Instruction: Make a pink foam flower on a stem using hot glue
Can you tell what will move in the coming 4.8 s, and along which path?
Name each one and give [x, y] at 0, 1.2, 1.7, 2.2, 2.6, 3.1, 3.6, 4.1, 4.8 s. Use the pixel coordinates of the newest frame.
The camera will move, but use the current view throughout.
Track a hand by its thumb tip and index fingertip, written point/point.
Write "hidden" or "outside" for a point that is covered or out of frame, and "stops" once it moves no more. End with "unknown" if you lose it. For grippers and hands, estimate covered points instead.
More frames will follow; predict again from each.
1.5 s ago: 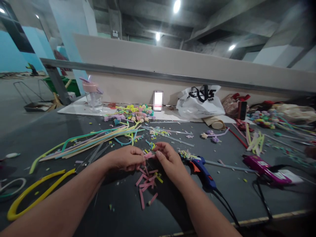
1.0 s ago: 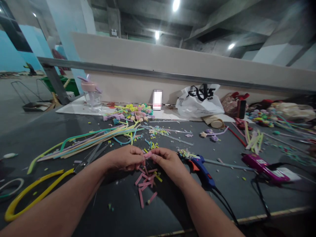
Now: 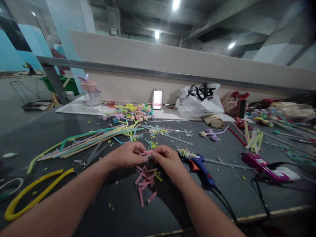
long pink fuzzy stem with flower head: [148, 154] [147, 152] [147, 152] [148, 152] [143, 144] [145, 147] [147, 153] [148, 155] [148, 156]
short pink fuzzy piece: hidden hidden hidden hidden hidden [150, 163] [154, 151] [152, 154] [151, 155]
left hand: [150, 159]/[145, 157] [149, 155]/[144, 158] [152, 153]/[145, 159] [150, 155]/[145, 159] [144, 146]/[141, 151] [146, 150]/[142, 156] [150, 154]/[145, 157] [150, 156]/[146, 158] [152, 156]/[144, 161]
right hand: [152, 153]/[153, 156] [152, 152]/[149, 151] [151, 152]/[150, 154] [153, 150]/[152, 152] [158, 150]/[156, 155] [156, 162]/[156, 165] [159, 150]/[156, 153] [157, 153]/[153, 154] [155, 154]/[152, 157]

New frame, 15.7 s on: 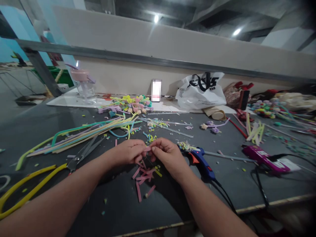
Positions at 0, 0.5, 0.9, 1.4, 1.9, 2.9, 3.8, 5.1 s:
long pink fuzzy stem with flower head: [147, 149] [147, 149] [147, 149] [145, 150] [147, 145] [146, 113] [145, 121] [152, 125]
blue hot glue gun: [201, 160] [201, 160] [201, 160] [201, 160] [201, 160] [201, 160] [200, 158] [196, 143]
left hand: [149, 148]/[144, 157] [149, 149]/[146, 157] [149, 151]/[147, 160] [151, 148]/[143, 158] [148, 146]/[144, 153] [151, 116]/[146, 119] [146, 123]/[146, 127] [152, 127]/[150, 131]
right hand: [151, 148]/[151, 148] [151, 148]/[150, 148] [150, 149]/[150, 149] [152, 147]/[151, 147] [160, 137]/[153, 137] [160, 144]/[155, 140] [204, 156]/[206, 155] [190, 149]/[185, 160]

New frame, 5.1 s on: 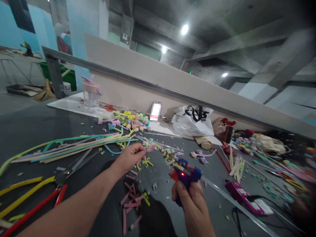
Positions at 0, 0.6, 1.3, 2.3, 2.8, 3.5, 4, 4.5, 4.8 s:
long pink fuzzy stem with flower head: [149, 149] [147, 151] [147, 150] [143, 148] [144, 148] [149, 155] [149, 157] stops
blue hot glue gun: [185, 176] [179, 173] [181, 176] [188, 187] [191, 191] stops
short pink fuzzy piece: [134, 172] [134, 172] [134, 172] [134, 172] [143, 167] [157, 159] [155, 156] [153, 158] [153, 158]
left hand: [148, 152]/[145, 154] [148, 153]/[146, 156] [147, 152]/[144, 155] [144, 151]/[141, 153] [144, 150]/[141, 153] [148, 156]/[146, 159] [148, 159]/[148, 162] [148, 161]/[148, 164] [148, 162]/[148, 166]
right hand: [179, 182]/[174, 191] [173, 178]/[169, 175] [177, 177]/[172, 178] unknown

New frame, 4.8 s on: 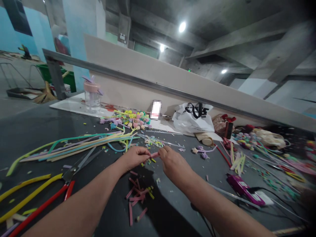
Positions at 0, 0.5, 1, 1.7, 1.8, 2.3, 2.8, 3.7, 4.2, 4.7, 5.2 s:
long pink fuzzy stem with flower head: [152, 155] [152, 153] [151, 150] [152, 151] [151, 149] [153, 152] [153, 155] [153, 155] [150, 153] [151, 152] [146, 152]
left hand: [151, 158]/[151, 161] [151, 155]/[150, 157] [150, 151]/[148, 153] [152, 153]/[150, 155] [152, 152]/[150, 154] [151, 157]/[151, 159] [156, 157]/[150, 164] [157, 159]/[148, 165] [151, 151]/[150, 154] [155, 154]/[149, 158] [152, 153]/[146, 154]
right hand: [165, 159]/[159, 159] [164, 152]/[160, 147] [162, 148]/[159, 144] [163, 151]/[158, 146] [163, 151]/[158, 146] [161, 151]/[158, 145] [160, 152]/[156, 147] [162, 151]/[156, 149] [167, 151]/[161, 148] [167, 151]/[161, 150] [190, 166]/[186, 162]

